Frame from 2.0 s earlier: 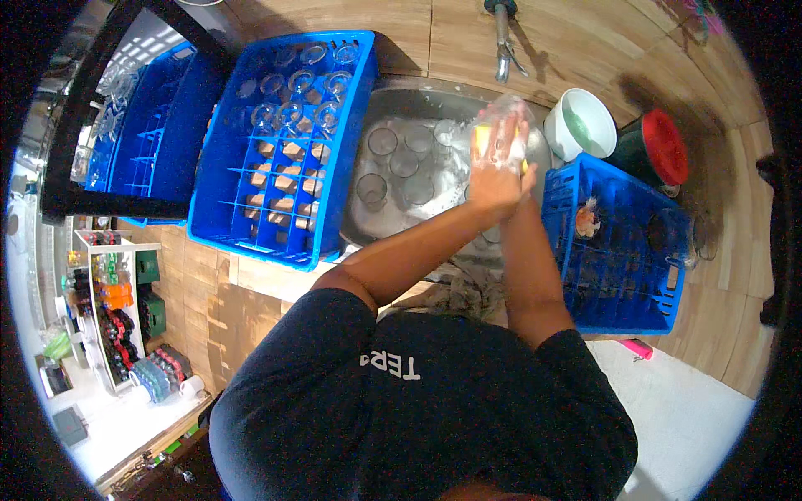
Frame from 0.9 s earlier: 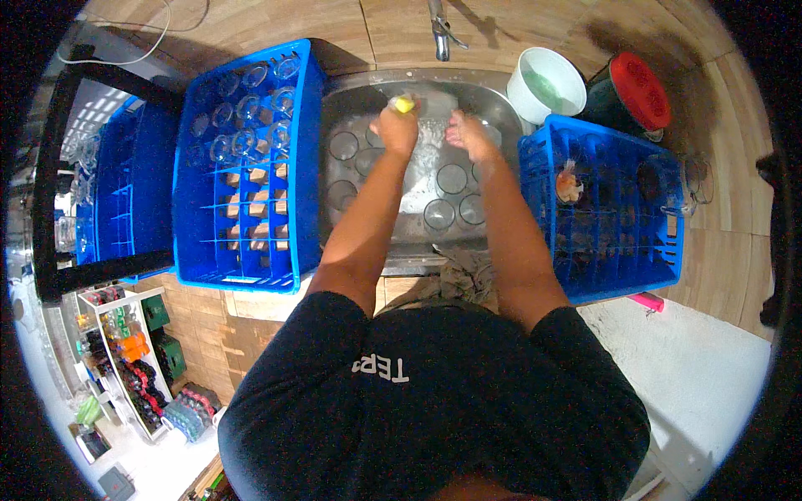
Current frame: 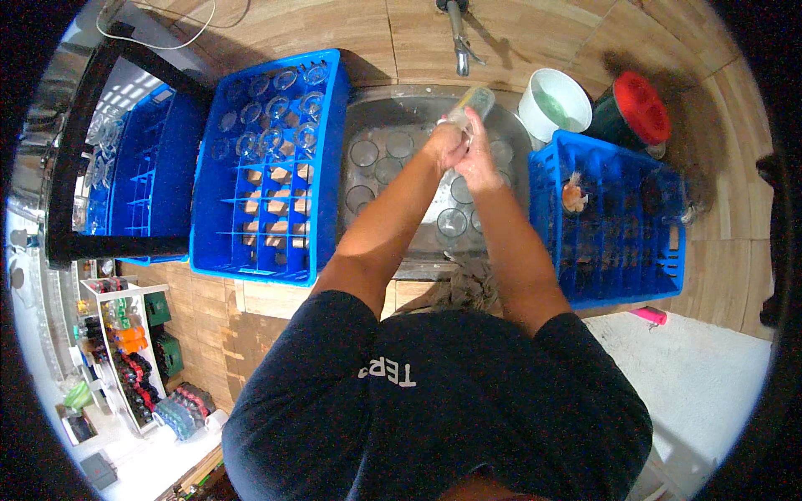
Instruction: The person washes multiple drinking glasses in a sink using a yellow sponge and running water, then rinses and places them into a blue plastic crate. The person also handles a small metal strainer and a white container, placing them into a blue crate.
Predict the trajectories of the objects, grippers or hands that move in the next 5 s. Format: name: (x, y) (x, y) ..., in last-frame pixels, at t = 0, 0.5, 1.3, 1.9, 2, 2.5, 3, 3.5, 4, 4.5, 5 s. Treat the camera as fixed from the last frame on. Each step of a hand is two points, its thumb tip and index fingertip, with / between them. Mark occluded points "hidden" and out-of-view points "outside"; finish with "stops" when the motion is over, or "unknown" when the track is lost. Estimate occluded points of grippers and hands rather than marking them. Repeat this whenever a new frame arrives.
yellow and green sponge: (466, 101) (417, 105) (436, 144) (421, 135) (444, 138) (466, 109) (443, 128) (463, 136) (454, 93) (440, 130) (421, 196)
clear drinking glass: (471, 108) (470, 134) (462, 122) hidden hidden hidden hidden hidden hidden hidden (466, 162)
clear drinking glass: (400, 144) (400, 144) (400, 144) (410, 122) (435, 124) (469, 115) (480, 105) (453, 124) (452, 156) (480, 124) (476, 127)
left hand: (469, 126)/(477, 121) (436, 107)/(434, 102) (441, 136)/(434, 144) (417, 138)/(417, 134) (437, 144)/(436, 134) (453, 148)/(453, 136) (443, 122)/(456, 122) (482, 161)/(481, 140) (456, 104)/(460, 102) (448, 128)/(450, 125) (423, 195)/(411, 178)
right hand: (469, 108)/(452, 110) (484, 112)/(457, 104) (442, 131)/(470, 106) (438, 152)/(444, 138) (447, 125)/(439, 129) (446, 115)/(440, 117) (464, 114)/(445, 115) (489, 150)/(460, 130) (445, 147)/(440, 136) (471, 123)/(483, 116) (464, 129)/(483, 108)

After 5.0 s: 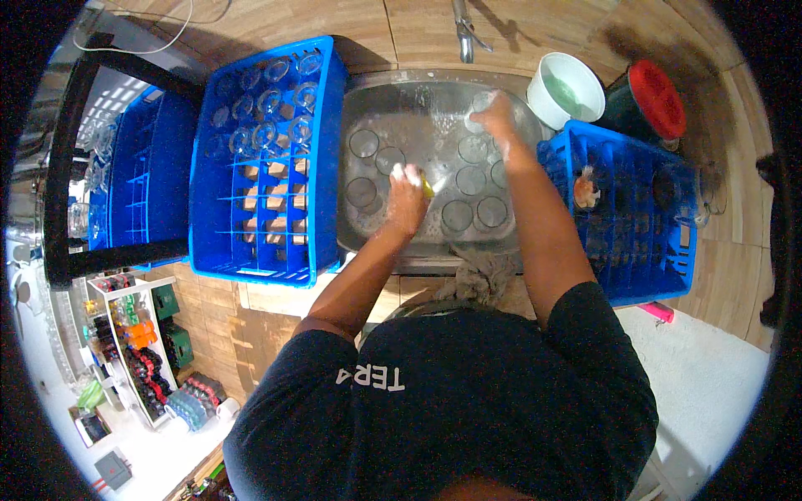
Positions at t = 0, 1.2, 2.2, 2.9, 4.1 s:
yellow and green sponge: (425, 187) (461, 83) (452, 123) (410, 156) (478, 86)
clear drinking glass: hidden (457, 94) (451, 110) (428, 118) (437, 122)
clear drinking glass: (390, 160) (390, 160) (390, 160) hidden (477, 96)
left hand: (427, 186)/(415, 168) (459, 124)/(463, 114) (489, 138)/(471, 94) (413, 165)/(397, 148) (463, 127)/(463, 118)
right hand: (470, 115)/(489, 92) (438, 107)/(433, 105) (482, 104)/(462, 92) (422, 131)/(428, 97) (454, 101)/(451, 106)

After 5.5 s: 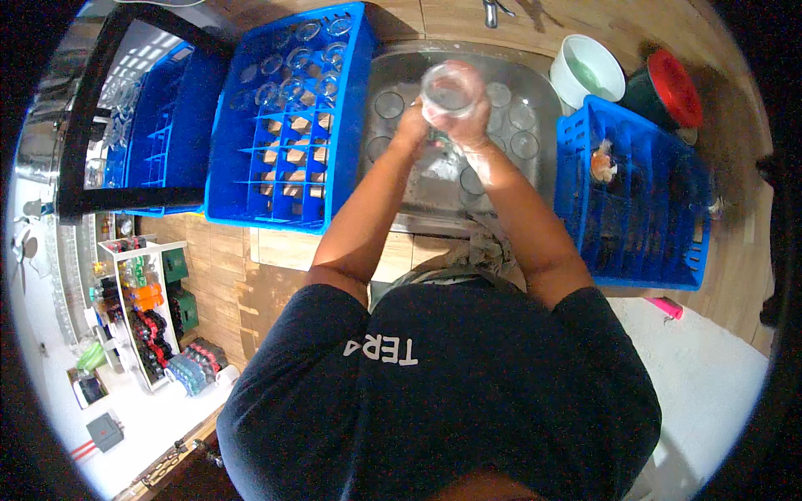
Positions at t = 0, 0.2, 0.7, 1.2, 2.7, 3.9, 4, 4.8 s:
yellow and green sponge: hidden (402, 125) (422, 137) (490, 62) hidden (411, 113) (408, 109) (455, 96)
clear drinking glass: (449, 91) (433, 107) (444, 166) stops
clear drinking glass: (380, 149) (388, 142) (408, 125) (490, 65) (459, 137) (425, 94) (425, 94) (431, 89)
clear drinking glass: (388, 105) (388, 105) (388, 105) (388, 105) (388, 105) (388, 105) (390, 107) (466, 91)
left hand: (436, 102)/(440, 100) (415, 136)/(404, 127) (414, 141)/(412, 131) (473, 96)/(477, 82) (485, 76)/(474, 68) (402, 108)/(399, 106) (404, 110)/(404, 111) (439, 92)/(454, 90)
right hand: (426, 111)/(451, 67) (416, 131)/(431, 95) (429, 156)/(432, 138) (466, 67)/(460, 70) (451, 114)/(457, 84) (427, 105)/(423, 78) (430, 103)/(426, 77) (478, 81)/(461, 83)

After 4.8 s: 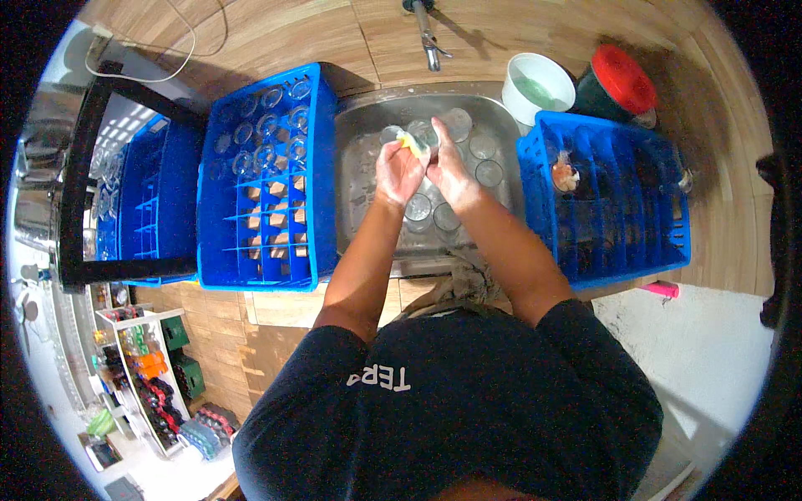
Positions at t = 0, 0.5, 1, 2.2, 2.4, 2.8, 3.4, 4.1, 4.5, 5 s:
yellow and green sponge: (411, 144) (456, 97) (403, 126) (542, 81) stops
clear drinking glass: (422, 135) (459, 103) (468, 120) (482, 140) (470, 147) (434, 125) (421, 150) (436, 109) (430, 100) (432, 100)
metal faucet lever: (442, 51) (442, 51) (442, 51) (442, 51) (442, 54) (451, 34) stops
left hand: (400, 141)/(413, 136) (452, 134)/(457, 122) (411, 110)/(422, 113) (476, 50)/(485, 45) (431, 53)/(472, 43) (480, 59)/(493, 68) (459, 116)/(465, 115) (398, 92)/(399, 97) (408, 107)/(428, 103) (408, 102)/(430, 99)
right hand: (434, 122)/(419, 127) (444, 110)/(431, 115) (482, 122)/(444, 105) (486, 121)/(478, 115) (478, 121)/(461, 112) (448, 126)/(432, 120) (431, 123)/(419, 120) (416, 111)/(442, 93) (450, 87)/(463, 71) (478, 95)/(470, 94)

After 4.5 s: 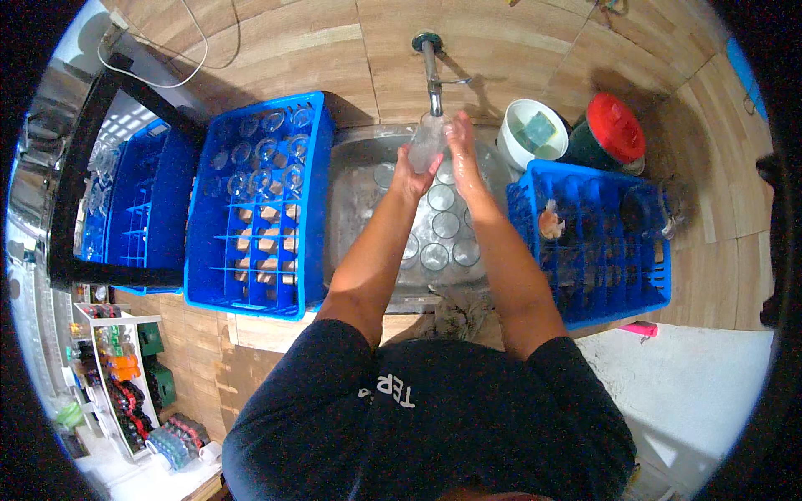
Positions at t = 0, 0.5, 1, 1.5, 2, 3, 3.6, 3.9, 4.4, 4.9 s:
clear drinking glass: hidden hidden hidden hidden hidden hidden hidden hidden (411, 166) (440, 139)
clear drinking glass: (427, 143) (429, 143) (440, 157) (420, 167) (436, 151) (415, 155) (435, 152) (425, 149) (350, 149) (236, 270)
left hand: (404, 144)/(424, 143) (405, 140)/(426, 138) (458, 147)/(447, 120) (393, 160)/(406, 161) (406, 152)/(423, 154) (413, 162)/(397, 147) (419, 186)/(406, 170) (420, 170)/(401, 134) (379, 161)/(339, 128) (204, 289)/(212, 275)
right hand: (448, 131)/(462, 115) (473, 139)/(466, 137) (448, 164)/(427, 161) (426, 141)/(433, 130) (481, 148)/(478, 141) (444, 131)/(428, 138) (428, 135)/(448, 113) (449, 114)/(440, 121) (408, 183)/(408, 150) (464, 121)/(470, 112)

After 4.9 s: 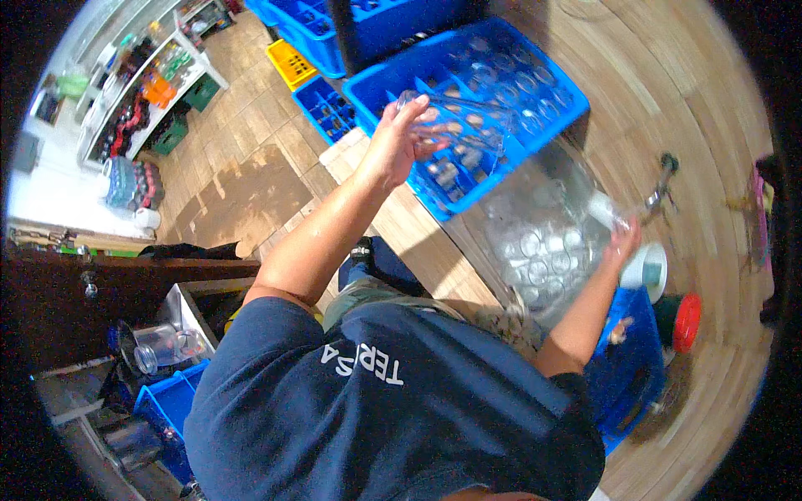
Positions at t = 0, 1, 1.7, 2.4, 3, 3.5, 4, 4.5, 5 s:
clear drinking glass: (595, 235) (595, 235) (595, 235) (595, 235) (595, 235) (593, 239) (592, 242) (612, 225) (633, 219)
clear drinking glass: (606, 212) (630, 257) (625, 233) (602, 222) (607, 216) (611, 200) (522, 106) (308, 120) (349, 120)
clear drinking glass: (457, 123) (347, 110) hidden hidden hidden hidden hidden hidden hidden
left hand: (423, 100)/(419, 99) (359, 106)/(340, 108) (369, 132)/(370, 120) (438, 109)/(450, 97) (560, 190)/(576, 182) (612, 205)/(633, 185) (482, 76)/(489, 85) (282, 131)/(284, 137) (360, 125)/(349, 115)
right hand: (628, 219)/(632, 219) (653, 208)/(655, 213) (646, 228)/(654, 232) (616, 204)/(625, 209) (614, 204)/(634, 211) (621, 206)/(605, 196) (577, 234)/(600, 232) (620, 223)/(637, 231) (615, 219)/(633, 211)

